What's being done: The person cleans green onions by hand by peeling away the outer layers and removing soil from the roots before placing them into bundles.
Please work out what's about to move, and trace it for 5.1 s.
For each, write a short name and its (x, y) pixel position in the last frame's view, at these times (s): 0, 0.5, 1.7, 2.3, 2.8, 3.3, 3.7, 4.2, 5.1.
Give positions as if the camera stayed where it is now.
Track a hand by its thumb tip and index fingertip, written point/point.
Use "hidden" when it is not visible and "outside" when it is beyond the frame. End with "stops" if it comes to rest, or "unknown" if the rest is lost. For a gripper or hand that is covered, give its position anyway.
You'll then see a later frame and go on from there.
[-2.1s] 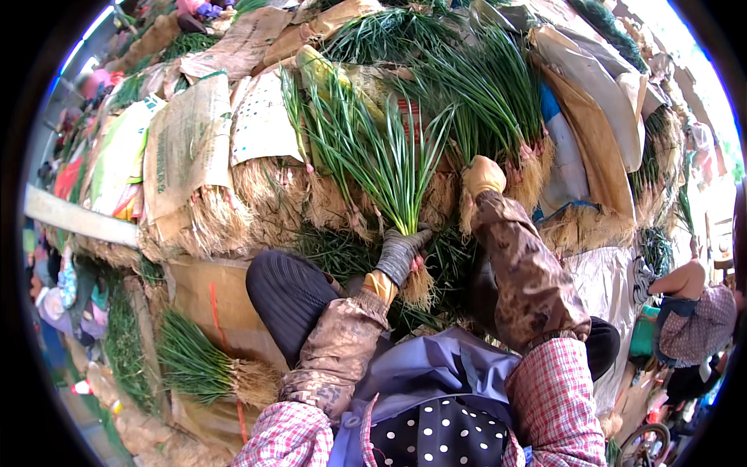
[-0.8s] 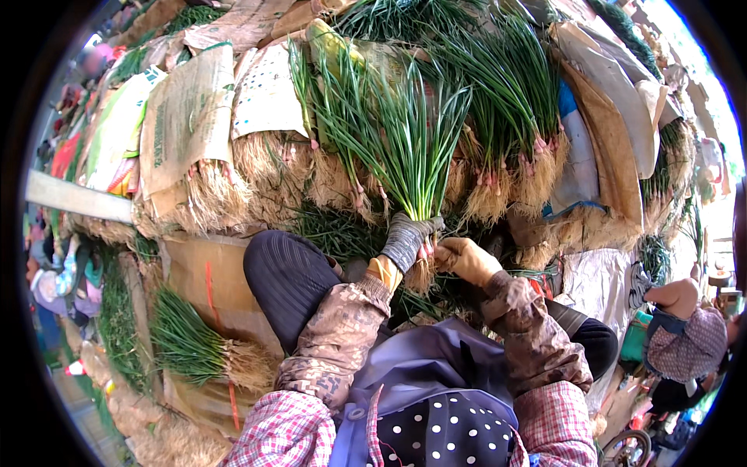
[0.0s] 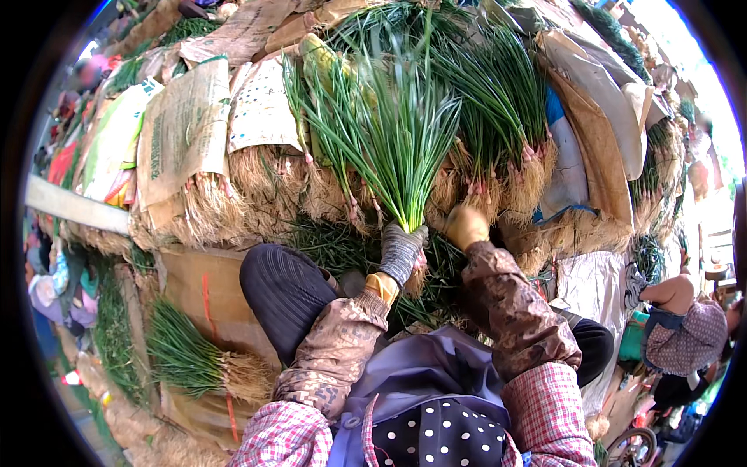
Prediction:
bunch of green onions: (403, 181) (398, 186) (403, 192) (399, 190) (365, 180) (391, 187) (399, 187) (393, 188) (409, 189)
left hand: (422, 228)/(413, 232) (428, 230)/(422, 234) (432, 231)/(424, 248) (421, 231)/(413, 230) (419, 215)/(416, 217) (425, 226)/(420, 223) (426, 226)/(418, 230) (430, 234)/(426, 227) (435, 232)/(430, 232)
right hand: (439, 219)/(453, 217) (471, 175)/(483, 176) (435, 220)/(433, 221) (429, 216)/(427, 221) (443, 218)/(450, 209) (430, 245)/(432, 242) (421, 217)/(421, 218) (472, 205)/(483, 205) (437, 212)/(434, 213)

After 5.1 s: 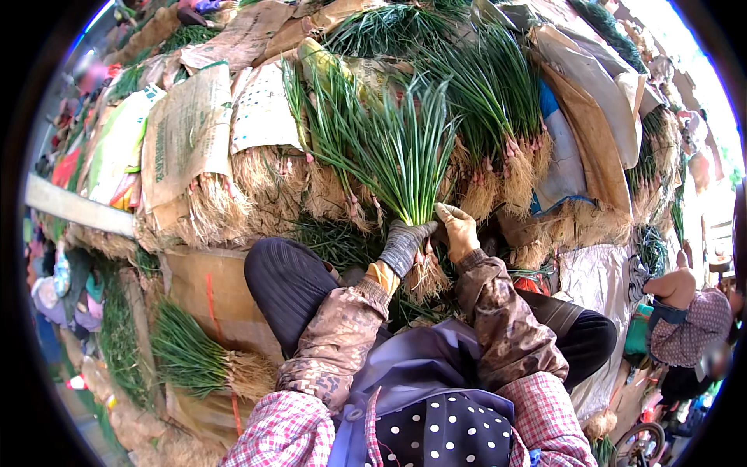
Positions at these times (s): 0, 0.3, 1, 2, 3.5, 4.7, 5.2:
bunch of green onions: (411, 184) (416, 187) (422, 199) (400, 189) (405, 186) (393, 185) (407, 182)
left hand: (438, 226)/(432, 226) (428, 234)/(421, 239) (442, 237)/(436, 242) (434, 237)/(429, 239) (430, 229)/(422, 236) (424, 215)/(432, 222) (435, 231)/(428, 238)
right hand: (439, 207)/(437, 208) (434, 220)/(436, 223) (443, 183)/(444, 185) (433, 217)/(438, 215) (446, 219)/(443, 221) (438, 201)/(429, 202) (432, 203)/(431, 205)

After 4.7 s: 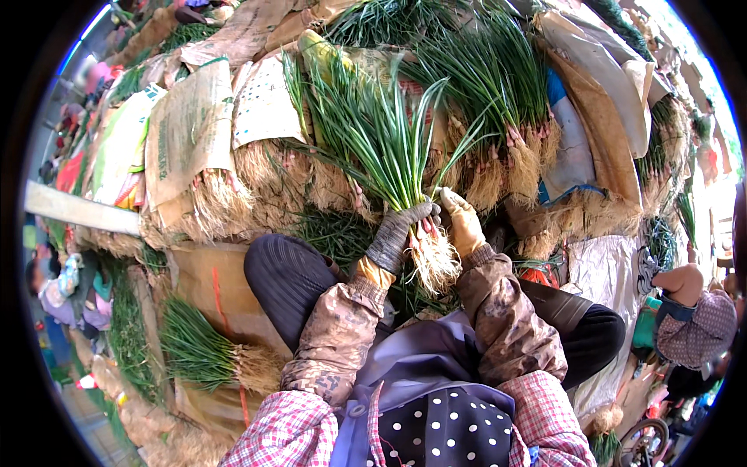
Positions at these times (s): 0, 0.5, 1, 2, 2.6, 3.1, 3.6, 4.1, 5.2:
bunch of green onions: (397, 175) (411, 172) (402, 181) (410, 173) (400, 168) (408, 173) (402, 172) (401, 172) (409, 168)
left hand: (429, 205)/(437, 212) (441, 221)/(433, 229) (440, 219)/(442, 217) (439, 218)/(442, 219) (435, 216)/(432, 220) (439, 212)/(441, 207) (432, 207)/(437, 212) (429, 215)/(436, 214) (440, 212)/(442, 211)
right hand: (443, 190)/(434, 192) (437, 193)/(437, 195) (450, 200)/(453, 198) (451, 191)/(444, 198) (442, 245)/(449, 238) (481, 187)/(485, 184) (443, 180)/(439, 182) (437, 196)/(438, 196) (446, 189)/(447, 190)

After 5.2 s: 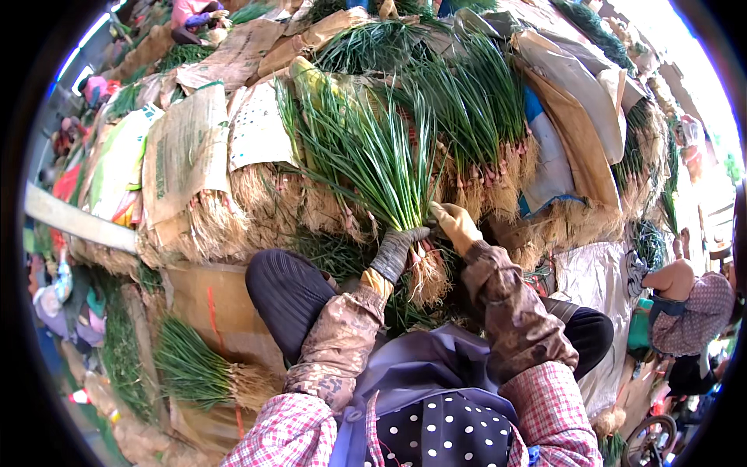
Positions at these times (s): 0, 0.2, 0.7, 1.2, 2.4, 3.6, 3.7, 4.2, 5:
right hand: (432, 208)/(434, 209) (421, 206)/(418, 207) (452, 197)/(467, 191) (439, 253)/(433, 246) (434, 229)/(435, 224) (446, 206)/(453, 208) (438, 207)/(447, 207) (434, 232)/(432, 230) (458, 216)/(454, 220)

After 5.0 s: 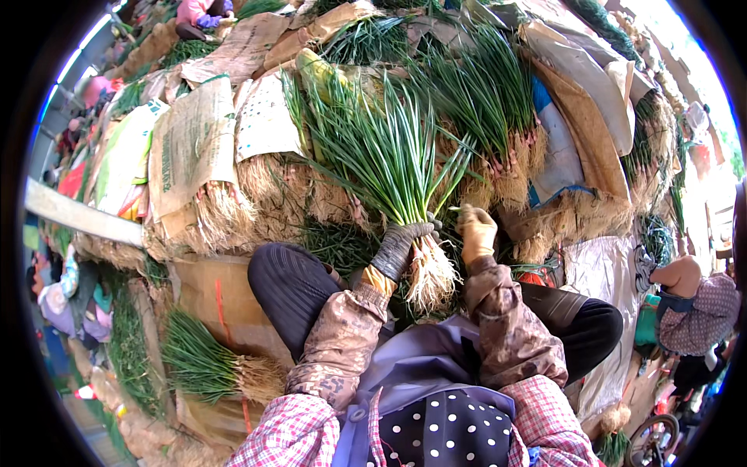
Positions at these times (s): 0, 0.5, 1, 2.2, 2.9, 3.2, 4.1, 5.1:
left hand: (430, 225)/(430, 220) (424, 231)/(429, 222) (427, 225)/(439, 203) (427, 225)/(432, 213) (427, 220)/(434, 214) (426, 220)/(432, 222) (432, 232)/(433, 224) (436, 226)/(440, 229)
right hand: (465, 206)/(460, 210) (437, 199)/(429, 196) (470, 187)/(483, 173) (438, 223)/(432, 224) (460, 221)/(459, 215) (445, 214)/(441, 218) (433, 241)/(441, 245) (449, 227)/(458, 230)

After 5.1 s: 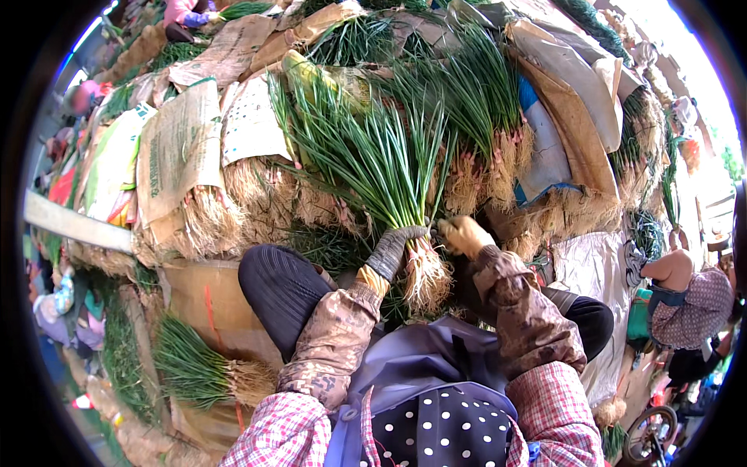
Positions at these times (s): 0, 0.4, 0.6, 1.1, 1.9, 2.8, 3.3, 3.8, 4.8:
bunch of green onions: (397, 189) (391, 190) (398, 188) (387, 190) (413, 181) (398, 197) (346, 221) (187, 270) (219, 356)
left hand: (422, 227)/(427, 229) (417, 229)/(421, 239) (423, 228)/(434, 220) (419, 219)/(440, 209) (435, 254)/(415, 233) (410, 242)/(415, 235) (401, 246)/(409, 253) (284, 284)/(287, 267) (240, 353)/(244, 352)
right hand: (436, 227)/(446, 230) (424, 203)/(425, 203) (434, 218)/(426, 217) (452, 264)/(469, 227) (401, 223)/(405, 212) (399, 217)/(393, 213) (426, 255)/(423, 219) (293, 351)/(262, 289) (237, 346)/(243, 334)

